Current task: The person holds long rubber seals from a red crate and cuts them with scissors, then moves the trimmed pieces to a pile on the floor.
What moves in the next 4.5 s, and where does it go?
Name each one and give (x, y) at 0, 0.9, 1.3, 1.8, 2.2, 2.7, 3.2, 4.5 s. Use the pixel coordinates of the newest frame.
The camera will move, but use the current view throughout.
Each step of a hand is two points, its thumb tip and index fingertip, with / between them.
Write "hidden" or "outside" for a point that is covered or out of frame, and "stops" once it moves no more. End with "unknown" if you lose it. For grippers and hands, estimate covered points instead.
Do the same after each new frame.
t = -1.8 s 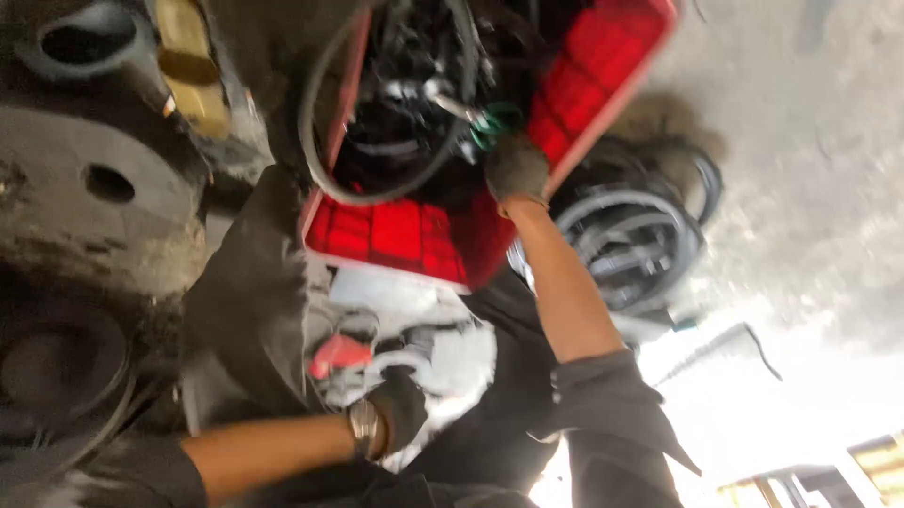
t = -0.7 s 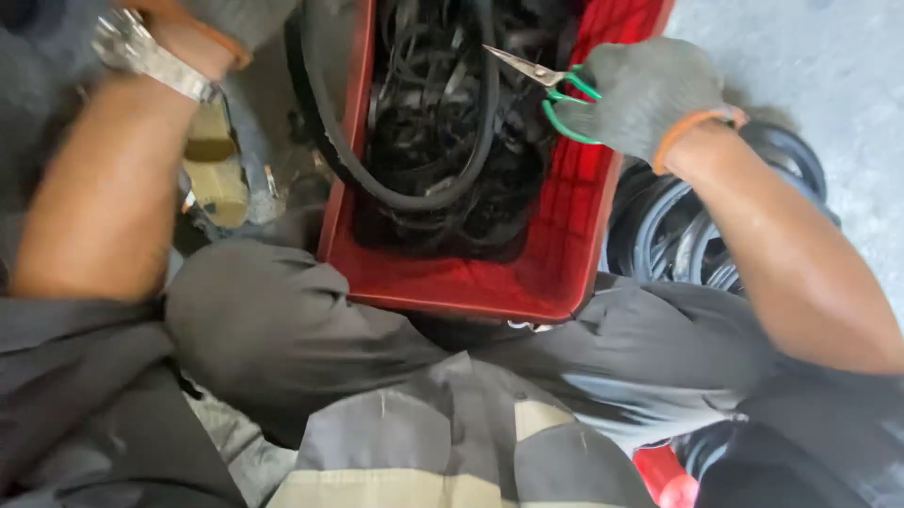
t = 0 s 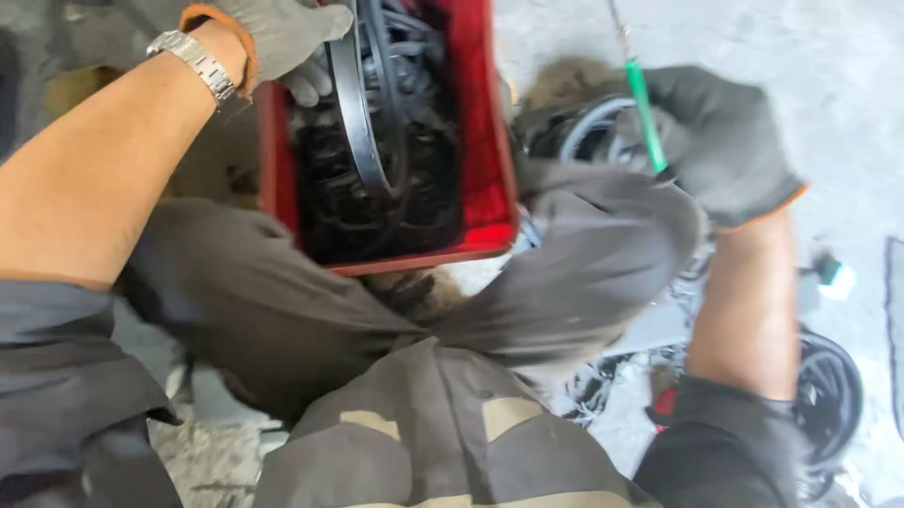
green-handled scissors: (631, 63) (426, 181) (423, 217) (431, 248) (438, 234) (420, 232) (423, 235) (414, 238)
black rubber ring seal: (360, 78) (336, 169) (352, 187) (384, 226) (375, 215) (367, 243) (378, 239) (385, 250)
left hand: (341, 16)/(336, 37) (337, 104)/(344, 81) (314, 92)/(329, 86) (300, 104)/(354, 113) (275, 95)/(328, 99) (293, 145)/(337, 151) (297, 141)/(336, 147) (305, 163)/(343, 167)
right hand: (630, 107)/(631, 85) (443, 208)/(429, 207) (437, 244)/(440, 229) (447, 267)/(443, 246) (450, 253)/(445, 236) (430, 252)/(433, 228) (431, 255)/(436, 229) (419, 262)/(429, 232)

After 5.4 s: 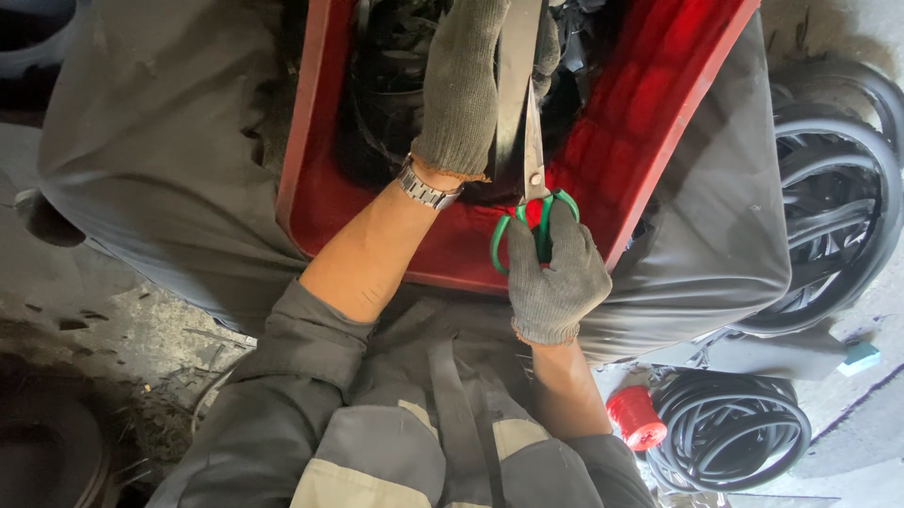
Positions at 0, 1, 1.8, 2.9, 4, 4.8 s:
green-handled scissors: (535, 183) (556, 158) (596, 106) (590, 224) (561, 181) (571, 166)
black rubber ring seal: (516, 68) (539, 71) (562, 71) (612, 32) (556, 40) (563, 52)
left hand: (516, 35)/outside (522, 35)/outside (542, 40)/(574, 1) outside (546, 6)/outside (554, 6)/outside
right hand: (519, 216)/(553, 198) (536, 201)/(575, 180) (578, 162)/(605, 148) (570, 260)/(605, 237) (539, 216)/(580, 198) (546, 203)/(586, 189)

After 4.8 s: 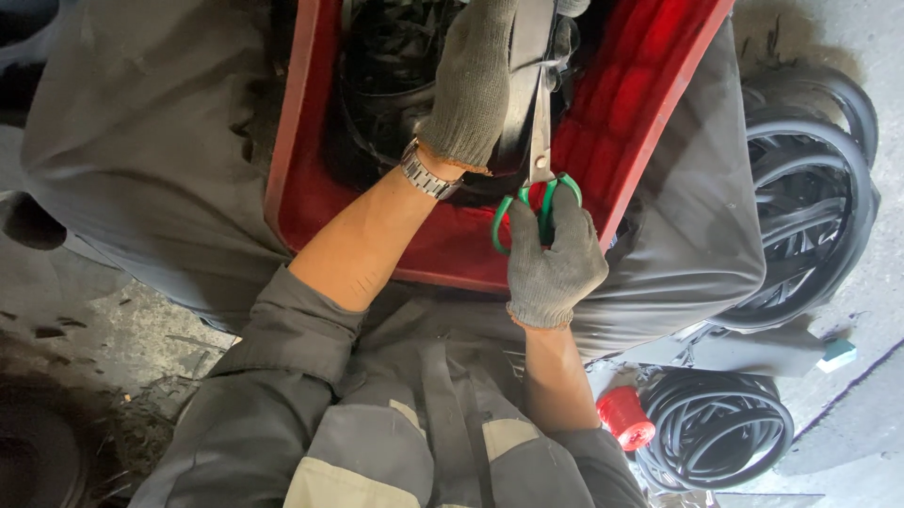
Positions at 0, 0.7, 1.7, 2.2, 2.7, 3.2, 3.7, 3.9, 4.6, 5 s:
green-handled scissors: (540, 165) (579, 130) (556, 193) (537, 196) (532, 188) (535, 171) (544, 155) (551, 146) (571, 100) (550, 175)
black rubber ring seal: (524, 68) (559, 72) (513, 83) (512, 89) (514, 89) (515, 91) (519, 97) (523, 98) (534, 99) (516, 95)
left hand: (513, 27)/(538, 23) (540, 71)/(558, 28) (479, 21)/(502, 10) (482, 14)/(520, 42) (499, 52)/(515, 42) (495, 60)/(504, 33) (499, 70)/(499, 29) (506, 63)/(516, 43) (508, 40)/(558, 43) (518, 9)/(539, 34)
right hand: (520, 200)/(555, 184) (553, 179)/(583, 161) (554, 232)/(570, 212) (526, 236)/(558, 211) (513, 222)/(551, 204) (514, 211)/(554, 192) (526, 200)/(562, 180) (533, 193)/(566, 175) (563, 159)/(584, 139) (547, 221)/(573, 196)

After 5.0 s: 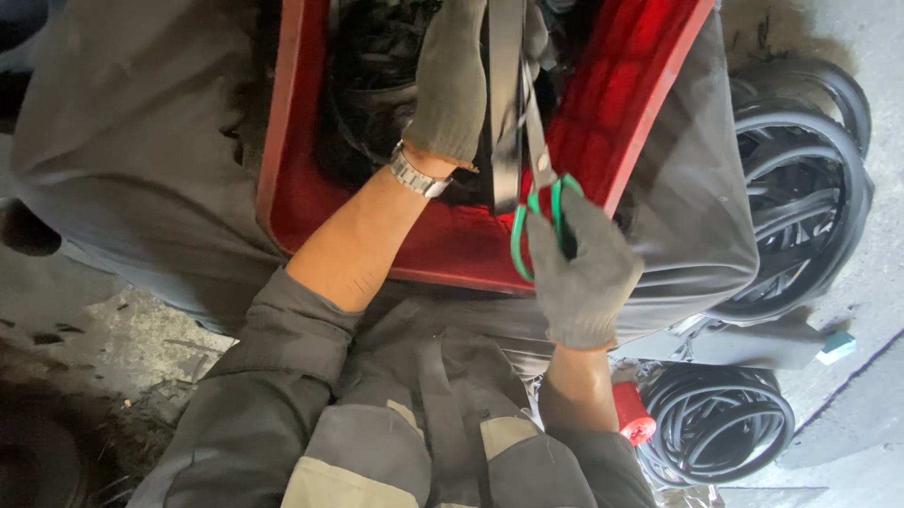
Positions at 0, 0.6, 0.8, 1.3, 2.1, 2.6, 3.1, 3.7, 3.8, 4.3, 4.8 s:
green-handled scissors: (542, 167) (573, 223) (550, 220) (523, 192) (501, 190) (504, 171) (542, 168) (505, 195) (505, 195) (500, 190) (498, 181)
black rubber ring seal: (504, 85) (542, 79) (530, 67) (479, 71) (478, 73) (482, 71) (492, 86) (481, 81) (480, 82) (476, 79) (472, 79)
left hand: outside/(526, 22) outside/(579, 16) outside/(559, 16) outside/(501, 8) outside/(499, 21) (471, 0)/(508, 34) (459, 28)/(482, 33) (457, 13)/(492, 29) (455, 16)/(489, 30) (451, 16)/(488, 31) (466, 27)/(487, 36)
right hand: (541, 213)/(566, 187) (564, 258)/(582, 234) (546, 260)/(562, 231) (514, 230)/(537, 207) (491, 225)/(519, 202) (495, 204)/(525, 185) (533, 207)/(548, 189) (498, 230)/(524, 207) (495, 231)/(523, 207) (491, 225)/(521, 204) (484, 214)/(519, 197)

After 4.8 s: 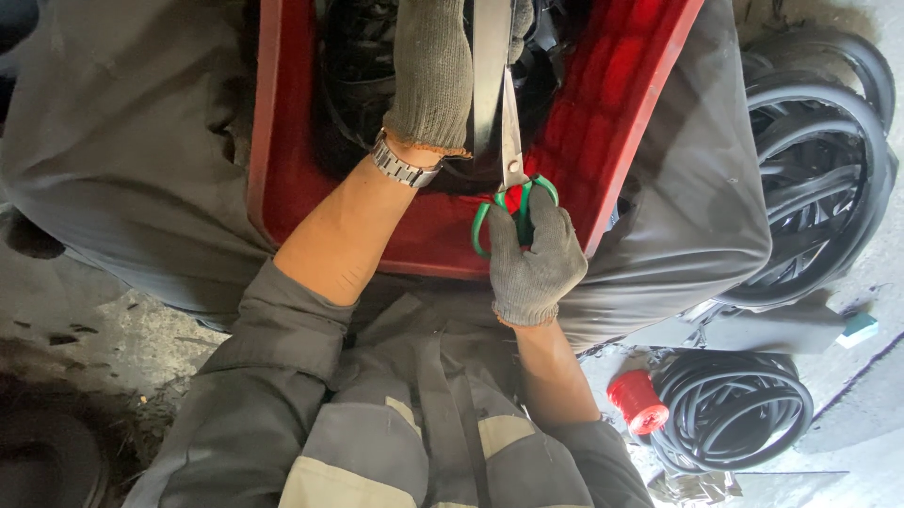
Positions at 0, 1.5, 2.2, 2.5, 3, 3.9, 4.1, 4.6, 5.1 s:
green-handled scissors: (513, 168) (527, 200) (513, 184) (509, 175) (508, 164) (516, 138) (523, 124) (555, 73) (562, 155)
black rubber ring seal: (487, 59) (492, 75) (488, 66) (484, 69) (481, 74) (488, 78) (496, 79) (512, 82) (511, 80)
left hand: (481, 2)/(504, 11) (465, 0)/(503, 23) (467, 16)/(495, 30) (463, 10)/(494, 20) (463, 13)/(492, 15) (471, 20)/(495, 6) (476, 21)/(498, 1) (482, 22)/outside outside/(510, 13)
right hand: (498, 203)/(535, 185) (528, 233)/(541, 212) (504, 221)/(530, 199) (495, 209)/(526, 192) (492, 199)/(526, 181) (499, 182)/(530, 166) (504, 172)/(534, 154) (551, 132)/(562, 123) (590, 181)/(548, 175)

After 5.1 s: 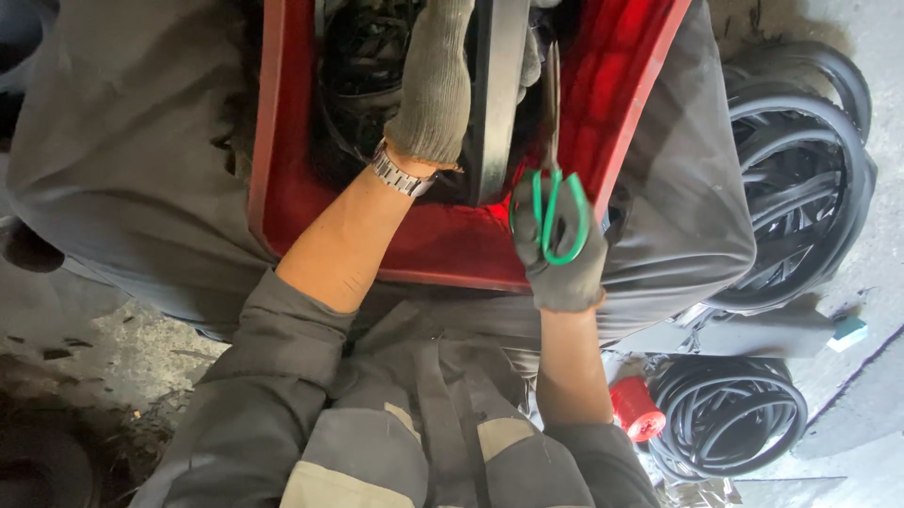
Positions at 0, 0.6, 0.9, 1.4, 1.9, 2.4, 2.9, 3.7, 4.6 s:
green-handled scissors: (551, 158) (538, 188) (525, 193) (512, 191) (511, 184) (512, 171) (511, 156) (516, 132) (590, 201)
black rubber ring seal: (501, 85) (491, 87) (486, 92) (480, 92) (485, 94) (486, 103) (486, 103) (484, 109) (602, 73)
left hand: (452, 6)/(500, 21) (445, 5)/(476, 12) (456, 15)/outside (472, 15)/outside (485, 43)/(494, 27) (481, 48)/(472, 26) (477, 52)/(469, 34) (454, 46)/(457, 27) (594, 24)/outside
right hand: (578, 183)/(538, 178) (538, 225)/(535, 212) (524, 233)/(541, 215) (505, 232)/(531, 209) (498, 224)/(524, 205) (500, 216)/(528, 197) (497, 205)/(525, 188) (506, 186)/(530, 179) (576, 249)/(607, 232)

